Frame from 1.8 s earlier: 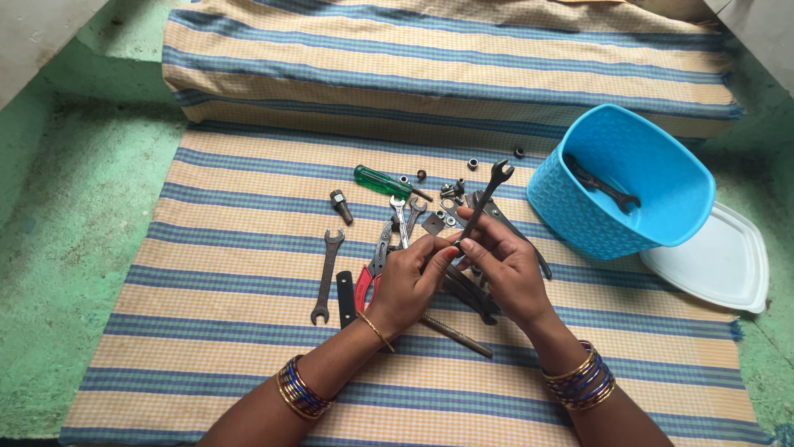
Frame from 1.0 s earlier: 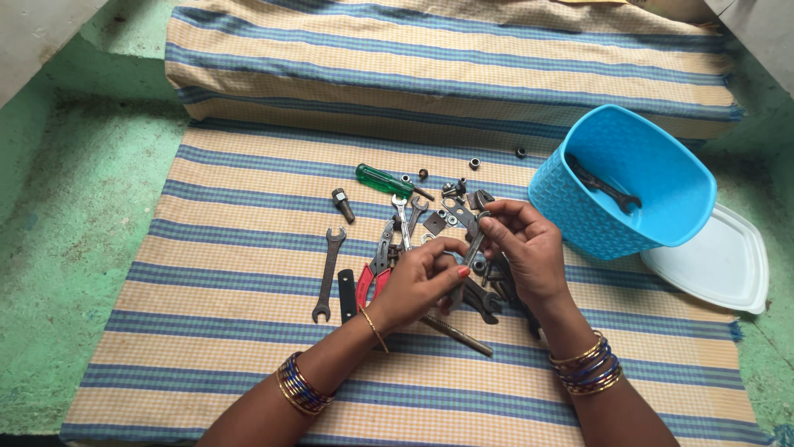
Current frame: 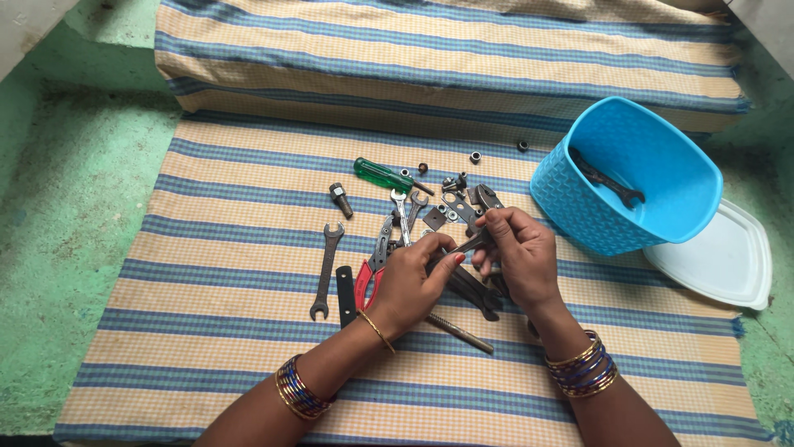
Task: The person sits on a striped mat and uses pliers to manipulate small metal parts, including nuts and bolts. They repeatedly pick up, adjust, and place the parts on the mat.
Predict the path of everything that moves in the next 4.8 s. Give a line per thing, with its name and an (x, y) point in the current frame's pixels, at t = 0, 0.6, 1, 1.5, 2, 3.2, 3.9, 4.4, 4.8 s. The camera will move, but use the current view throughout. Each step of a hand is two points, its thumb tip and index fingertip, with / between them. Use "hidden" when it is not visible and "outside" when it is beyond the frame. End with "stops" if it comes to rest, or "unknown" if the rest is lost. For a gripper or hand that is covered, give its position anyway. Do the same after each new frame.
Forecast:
left hand: (458, 258)/(451, 249) (464, 265)/(455, 252) (455, 246)/(449, 244) (452, 251)/(449, 250) (453, 251)/(446, 244) (460, 258)/(452, 247) (456, 247)/(455, 244) (453, 251)/(451, 249) (460, 265)/(463, 261)
right hand: (492, 216)/(476, 225) (491, 217)/(479, 229) (473, 233)/(477, 200) (477, 229)/(469, 206) (480, 223)/(466, 208) (495, 217)/(477, 219) (479, 230)/(475, 207) (469, 238)/(469, 206) (499, 219)/(481, 221)

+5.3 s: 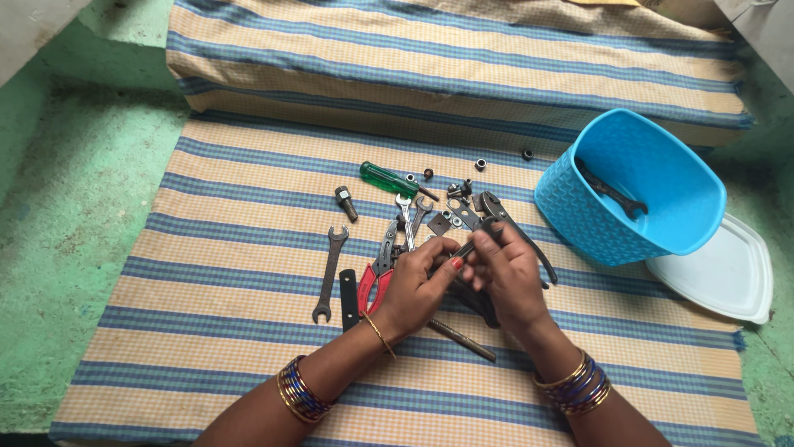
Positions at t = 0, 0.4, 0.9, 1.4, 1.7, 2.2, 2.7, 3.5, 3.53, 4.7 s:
dark double open-end wrench: (463, 252) (471, 241) (482, 241) (472, 238) (483, 239) (471, 240) (474, 247) (474, 252) (474, 252) (489, 240)
left hand: (458, 260)/(461, 254) (463, 259)/(465, 266) (469, 268)/(469, 267) (462, 260)/(466, 264) (471, 272)/(474, 263) (460, 258)/(465, 271) (462, 264)/(465, 269) (470, 282)/(469, 258) (470, 280)/(469, 256) (468, 268)/(472, 263)
right hand: (481, 235)/(473, 238) (489, 229)/(478, 224) (513, 214)/(504, 216) (467, 256)/(460, 244) (485, 232)/(479, 248) (471, 247)/(462, 250) (497, 223)/(481, 232) (493, 225)/(490, 231) (489, 228)/(487, 234) (521, 211)/(514, 212)

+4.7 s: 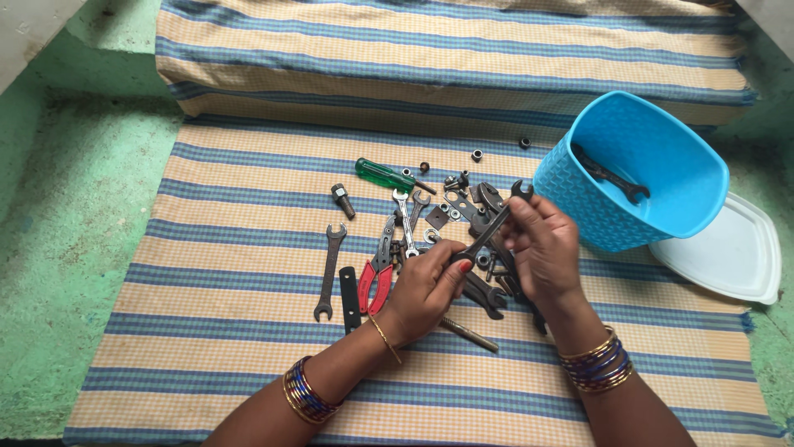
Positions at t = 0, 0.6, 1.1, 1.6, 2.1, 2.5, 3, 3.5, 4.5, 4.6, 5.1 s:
dark double open-end wrench: (486, 233) (486, 232) (474, 229) (469, 227) (471, 229) (481, 218) (477, 224) (488, 238) (479, 236) (475, 238) (480, 243)
left hand: (466, 262)/(471, 258) (468, 263)/(470, 258) (459, 255)/(462, 251) (455, 253)/(460, 247) (458, 256)/(462, 250) (464, 262)/(457, 242) (461, 255)/(453, 245) (475, 271)/(465, 278) (467, 263)/(469, 265) (469, 268)/(468, 266) (471, 270)/(471, 274)
right hand: (519, 204)/(511, 204) (515, 202)/(511, 207) (490, 219)/(485, 225) (466, 239)/(462, 241) (463, 240)/(460, 242) (471, 237)/(460, 223) (470, 240)/(461, 219) (515, 205)/(494, 214) (502, 210)/(487, 220) (487, 219)/(473, 228) (499, 212)/(488, 217)

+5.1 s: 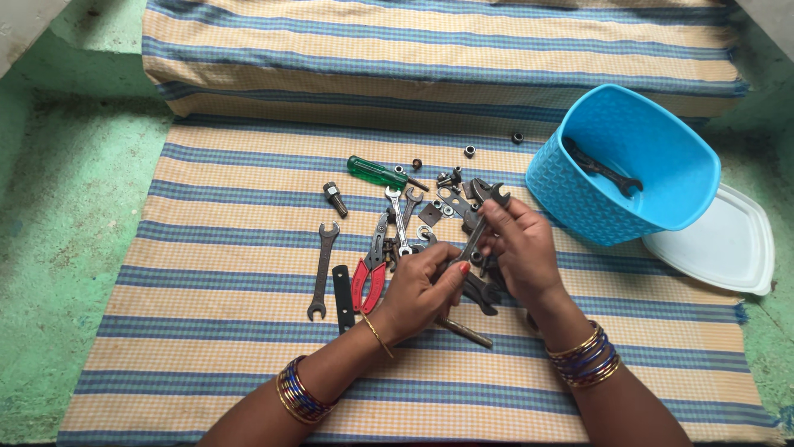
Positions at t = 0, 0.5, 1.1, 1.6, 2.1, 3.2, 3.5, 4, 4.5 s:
dark double open-end wrench: (474, 238) (467, 224) (465, 229) (468, 237) (457, 233) (468, 241) (455, 234) (460, 232) (471, 238)
left hand: (465, 266)/(465, 269) (457, 256)/(465, 261) (454, 257)/(459, 266) (453, 257)/(455, 260) (447, 240)/(445, 253) (453, 250)/(449, 255) (443, 240)/(440, 247) (445, 243)/(444, 248) (464, 263)/(467, 250)
right hand: (492, 207)/(482, 211) (465, 227)/(463, 233) (460, 235)/(456, 225) (491, 211)/(493, 198) (480, 219)/(488, 186) (520, 201)/(495, 210) (504, 209)/(478, 207) (463, 233)/(454, 229) (491, 212)/(473, 216)

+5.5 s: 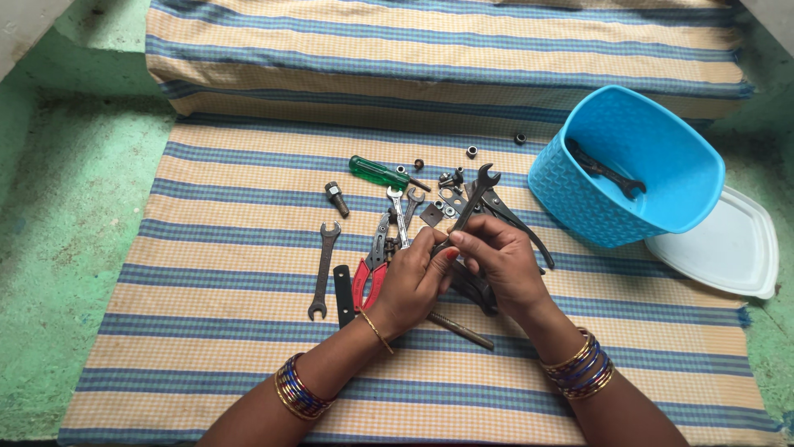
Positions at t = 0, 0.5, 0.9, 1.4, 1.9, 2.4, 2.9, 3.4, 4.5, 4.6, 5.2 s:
dark double open-end wrench: (464, 217) (458, 218) (476, 230) (461, 217) (468, 216) (478, 227) (467, 219) (470, 228) (461, 217) stops
left hand: (456, 250)/(452, 250) (457, 251)/(454, 249) (465, 261)/(460, 258) (451, 245)/(454, 248) (462, 255)/(458, 248) (461, 256)/(469, 263) (447, 245)/(457, 261) (459, 258)/(457, 259) (444, 240)/(460, 264) (445, 242)/(459, 264) (450, 250)/(456, 268)
right hand: (456, 237)/(452, 233) (458, 238)/(452, 233) (499, 200)/(494, 201) (454, 240)/(452, 236) (458, 233)/(462, 236) (505, 197)/(479, 198) (464, 224)/(450, 225) (481, 215)/(461, 217) (454, 239)/(442, 230) (452, 243)/(439, 228) (455, 237)/(442, 231)

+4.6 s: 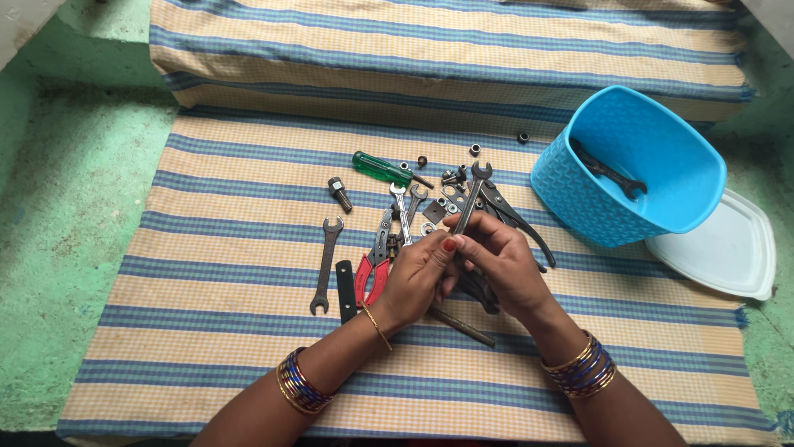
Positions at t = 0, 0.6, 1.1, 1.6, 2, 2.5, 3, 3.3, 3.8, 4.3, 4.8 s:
dark double open-end wrench: (465, 214) (468, 213) (464, 208) (469, 212) (478, 223) (471, 235) (470, 235) (471, 235) (466, 233) (469, 240) (471, 240)
left hand: (451, 240)/(464, 263) (455, 249)/(460, 267) (443, 236)/(459, 257) (454, 246)/(458, 267) (464, 258)/(457, 270) (461, 254)/(458, 268) (463, 249)/(456, 265) (467, 256)/(462, 261) (461, 250)/(460, 255) (466, 256)/(457, 261) (469, 264)/(454, 260)
right hand: (458, 242)/(445, 227) (461, 236)/(447, 230) (456, 242)/(443, 224) (464, 233)/(448, 229) (487, 212)/(469, 228) (473, 219)/(486, 189) (497, 205)/(486, 199) (490, 211)/(481, 194) (484, 213)/(479, 198) (499, 202)/(477, 202) (478, 222)/(485, 184)

